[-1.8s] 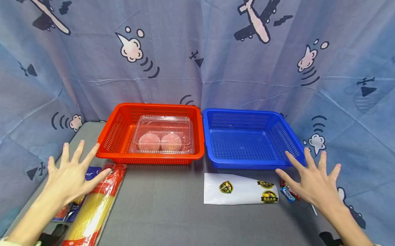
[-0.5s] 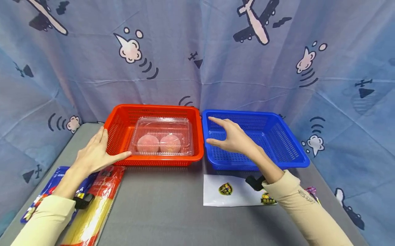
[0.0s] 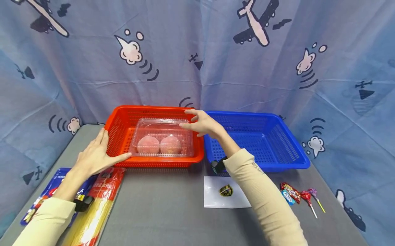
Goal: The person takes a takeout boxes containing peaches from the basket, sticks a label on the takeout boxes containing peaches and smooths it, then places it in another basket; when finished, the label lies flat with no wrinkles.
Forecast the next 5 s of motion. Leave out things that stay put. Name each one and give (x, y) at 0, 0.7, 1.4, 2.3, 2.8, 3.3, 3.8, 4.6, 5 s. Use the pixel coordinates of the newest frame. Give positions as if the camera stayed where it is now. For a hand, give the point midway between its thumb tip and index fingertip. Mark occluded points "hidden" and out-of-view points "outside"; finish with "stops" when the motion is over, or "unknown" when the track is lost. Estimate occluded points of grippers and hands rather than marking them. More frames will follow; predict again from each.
clear plastic box of peaches: (162, 138) (159, 138) (159, 138) (154, 138) (150, 135) (150, 133) (159, 129) (167, 149) (165, 170)
right hand: (189, 118) (185, 129) (185, 134) (184, 139) (179, 132) (178, 129) (190, 124) (212, 145) (210, 165)

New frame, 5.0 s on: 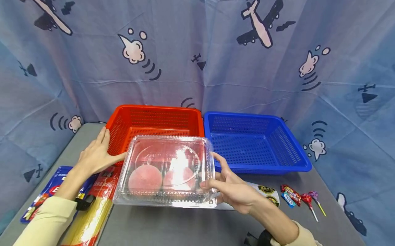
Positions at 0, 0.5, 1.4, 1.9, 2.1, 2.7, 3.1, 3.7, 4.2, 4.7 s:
clear plastic box of peaches: (167, 171) (162, 193) (164, 199) (164, 198) (164, 198) (164, 197) (164, 197) (164, 197) (164, 197) hidden
left hand: (126, 140) (126, 139) (126, 139) (126, 139) (127, 139) (135, 149) (143, 175) (153, 190) (153, 190) unknown
right hand: (212, 166) (207, 185) (206, 194) (206, 195) (206, 195) (215, 183) (232, 184) (233, 193) (231, 192) (227, 195)

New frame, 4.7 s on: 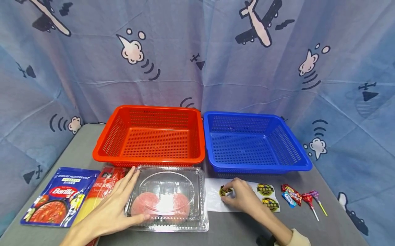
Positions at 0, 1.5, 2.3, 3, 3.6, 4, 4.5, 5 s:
black and yellow label sticker: (226, 191) (221, 186) (199, 180) (171, 182) (160, 188) stops
right hand: (228, 195) (224, 190) (204, 184) (176, 188) (166, 190) (165, 193) (162, 190) (169, 186)

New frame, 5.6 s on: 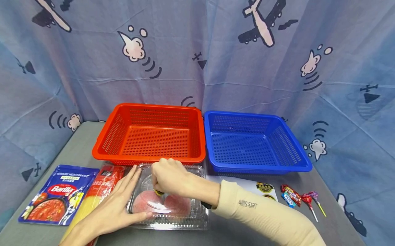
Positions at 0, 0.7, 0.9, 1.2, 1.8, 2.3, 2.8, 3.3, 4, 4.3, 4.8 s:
right hand: (167, 187) (167, 184) (167, 182) (165, 186) (166, 181) (163, 185) (165, 193) (165, 192) (172, 189) (174, 189) (178, 189)

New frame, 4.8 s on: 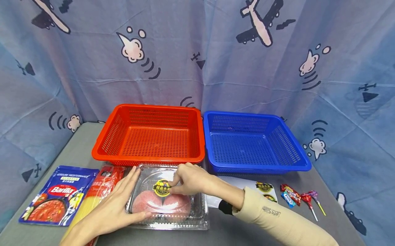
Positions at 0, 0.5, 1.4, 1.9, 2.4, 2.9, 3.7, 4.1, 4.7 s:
right hand: (177, 189) (179, 191) (175, 186) (170, 187) (167, 193) (168, 196) (219, 165) (281, 147) (299, 154)

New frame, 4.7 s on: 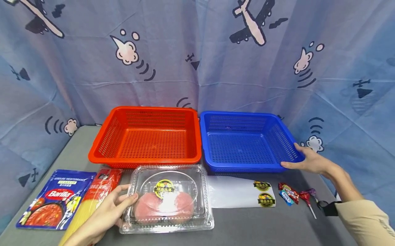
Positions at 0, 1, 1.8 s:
clear plastic box of peaches: (168, 198) (226, 139) (245, 136)
black and yellow label sticker: (164, 189) (218, 129) (245, 129)
left hand: (144, 190) (197, 136) (229, 130)

